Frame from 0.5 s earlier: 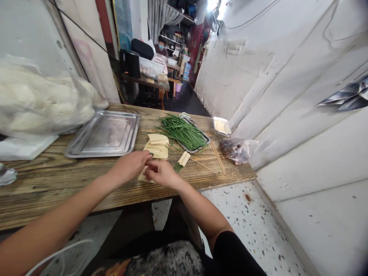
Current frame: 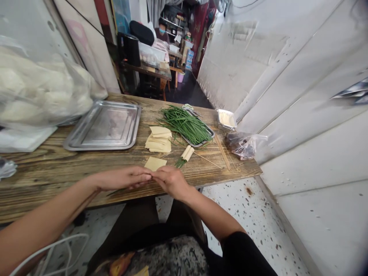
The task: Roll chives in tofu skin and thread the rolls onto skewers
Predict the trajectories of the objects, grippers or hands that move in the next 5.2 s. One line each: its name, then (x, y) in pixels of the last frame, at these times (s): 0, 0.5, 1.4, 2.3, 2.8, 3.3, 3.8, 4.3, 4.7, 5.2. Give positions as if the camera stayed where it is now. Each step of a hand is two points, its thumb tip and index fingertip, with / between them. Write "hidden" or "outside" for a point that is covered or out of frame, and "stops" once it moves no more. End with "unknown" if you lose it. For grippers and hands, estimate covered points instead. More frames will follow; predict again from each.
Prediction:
small bunch of chives: (151, 176) (154, 166) (155, 172) (153, 174) (154, 176) (153, 178) hidden hidden hidden hidden
tofu skin sheet: (155, 165) (155, 165) (155, 165) (152, 167) (153, 167) (150, 170) (150, 171) stops
left hand: (155, 176)/(146, 178) (151, 166)/(151, 166) (144, 174)/(152, 176) (142, 177)/(149, 177) (149, 179)/(153, 174) (149, 180)/(152, 181) (148, 177)/(150, 182) (147, 178)/(149, 180) (147, 185)/(151, 182) (150, 179)/(149, 185)
right hand: (150, 178)/(147, 176) (158, 170)/(155, 170) (156, 181)/(159, 179) (158, 177)/(158, 179) (156, 177)/(157, 179) (156, 179)/(157, 181) (155, 177)/(154, 177) (152, 183)/(153, 183) (149, 183)/(154, 184) (149, 182)/(153, 181)

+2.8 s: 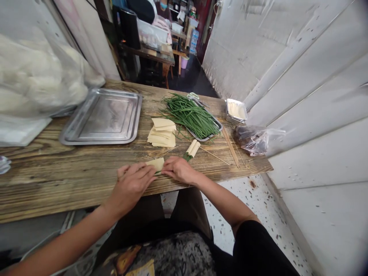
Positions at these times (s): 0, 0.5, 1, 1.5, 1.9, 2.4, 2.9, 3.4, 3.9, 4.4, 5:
tofu skin sheet: (156, 165) (154, 167) (153, 169) stops
left hand: (152, 177)/(157, 170) (152, 178)/(156, 179) (152, 175)/(154, 179) (150, 175)/(153, 176) (150, 183)/(154, 179) (153, 176)/(153, 182) (152, 177)/(152, 181) (147, 185)/(154, 179) (152, 180)/(155, 179) (151, 178)/(153, 179) (147, 180)/(152, 178)
right hand: (160, 174)/(161, 175) (160, 176)/(161, 177) (158, 174)/(158, 173) (155, 179)/(157, 179) (152, 180)/(157, 181) stops

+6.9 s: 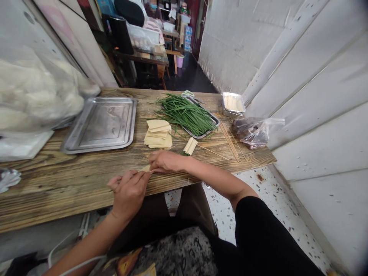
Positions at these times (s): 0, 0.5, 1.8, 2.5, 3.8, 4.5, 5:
tofu skin sheet: (147, 169) (147, 167) (151, 163) stops
skewer with tofu skin chive rolls: (190, 146) (190, 146) (190, 146) (177, 171) (162, 178) (160, 177) (157, 174)
left hand: (145, 178)/(151, 174) (146, 176)/(150, 171) (148, 169)/(150, 168) (145, 165)/(149, 167) stops
right hand: (150, 172)/(153, 173) (149, 171)/(156, 170) (208, 149)/(206, 151) (202, 176)/(198, 179) (185, 185)/(185, 195) (183, 184)/(183, 193) (179, 183)/(179, 191)

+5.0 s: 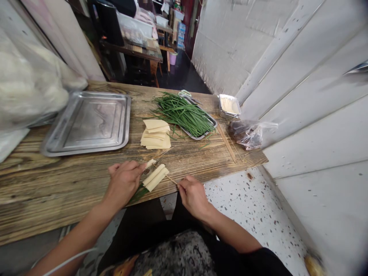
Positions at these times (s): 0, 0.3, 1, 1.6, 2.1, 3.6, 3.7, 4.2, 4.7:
tofu skin sheet: (150, 163) (148, 166) (168, 157) (184, 144) stops
skewer with tofu skin chive rolls: (156, 177) (152, 173) (174, 161) (189, 147) stops
tofu skin sheet: hidden hidden hidden (157, 125) (151, 125) (158, 169) (159, 169) (153, 173) (153, 173)
left hand: (140, 168)/(148, 169) (141, 168)/(148, 170) (139, 170)/(142, 158) (142, 173)/(145, 158) (141, 147)/(144, 144) (151, 193)/(157, 175) (154, 196)/(158, 176) (155, 193)/(159, 174) (151, 190)/(156, 176)
right hand: (179, 185)/(179, 194) (174, 182)/(174, 190) (192, 171)/(189, 176) (204, 145)/(205, 148) (158, 131)/(156, 130) (153, 197)/(151, 184) (159, 198)/(156, 185) (207, 123)/(206, 124) (206, 123)/(206, 123)

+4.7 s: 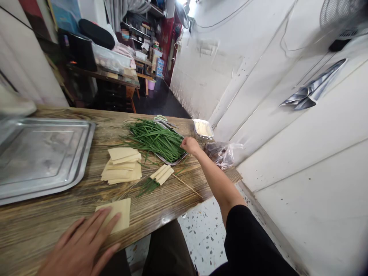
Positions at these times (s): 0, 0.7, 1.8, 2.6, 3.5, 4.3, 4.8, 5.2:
small bunch of chives: hidden (174, 141) (187, 104) (73, 242) (90, 242) (100, 239) stops
left hand: (110, 240)/(120, 217) (116, 244)/(123, 214) (108, 224)/(114, 196) (124, 193)/(117, 208) (137, 199)/(127, 206) (141, 201)/(135, 209) (141, 201)/(135, 208) (141, 202)/(133, 213)
right hand: (182, 146)/(182, 146) (185, 145)/(184, 150) (200, 108)/(199, 114) (158, 161)/(141, 150) (149, 177)/(146, 167) (133, 192)/(140, 191) (135, 189)/(146, 194) (129, 198)/(138, 195)

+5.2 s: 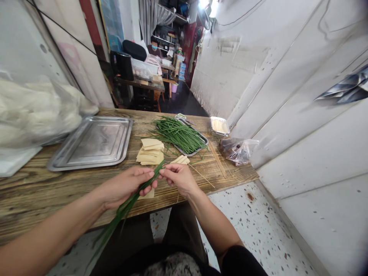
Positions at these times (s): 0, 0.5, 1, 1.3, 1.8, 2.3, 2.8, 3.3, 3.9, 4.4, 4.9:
small bunch of chives: (136, 195) (136, 195) (129, 199) (138, 187) (141, 181) (149, 163) (147, 172) (144, 173) (144, 169) (139, 171) (139, 187)
left hand: (163, 174)/(157, 184) (163, 175)/(158, 181) (161, 181)/(148, 188) (157, 181)/(145, 191) (155, 179)/(141, 188) (148, 166)/(151, 169) (145, 175)/(145, 181) (143, 178)/(132, 186) (142, 158)/(148, 169) (144, 166)/(135, 178) (145, 184)/(133, 193)
right hand: (155, 171)/(161, 173) (163, 162)/(162, 159) (156, 179)/(148, 176) (159, 176)/(161, 179) (151, 179)/(154, 182) (144, 160)/(149, 165) (144, 170)/(147, 169) (148, 174)/(151, 177) (142, 173)/(139, 178) (142, 177)/(135, 171) (142, 187)/(146, 191)

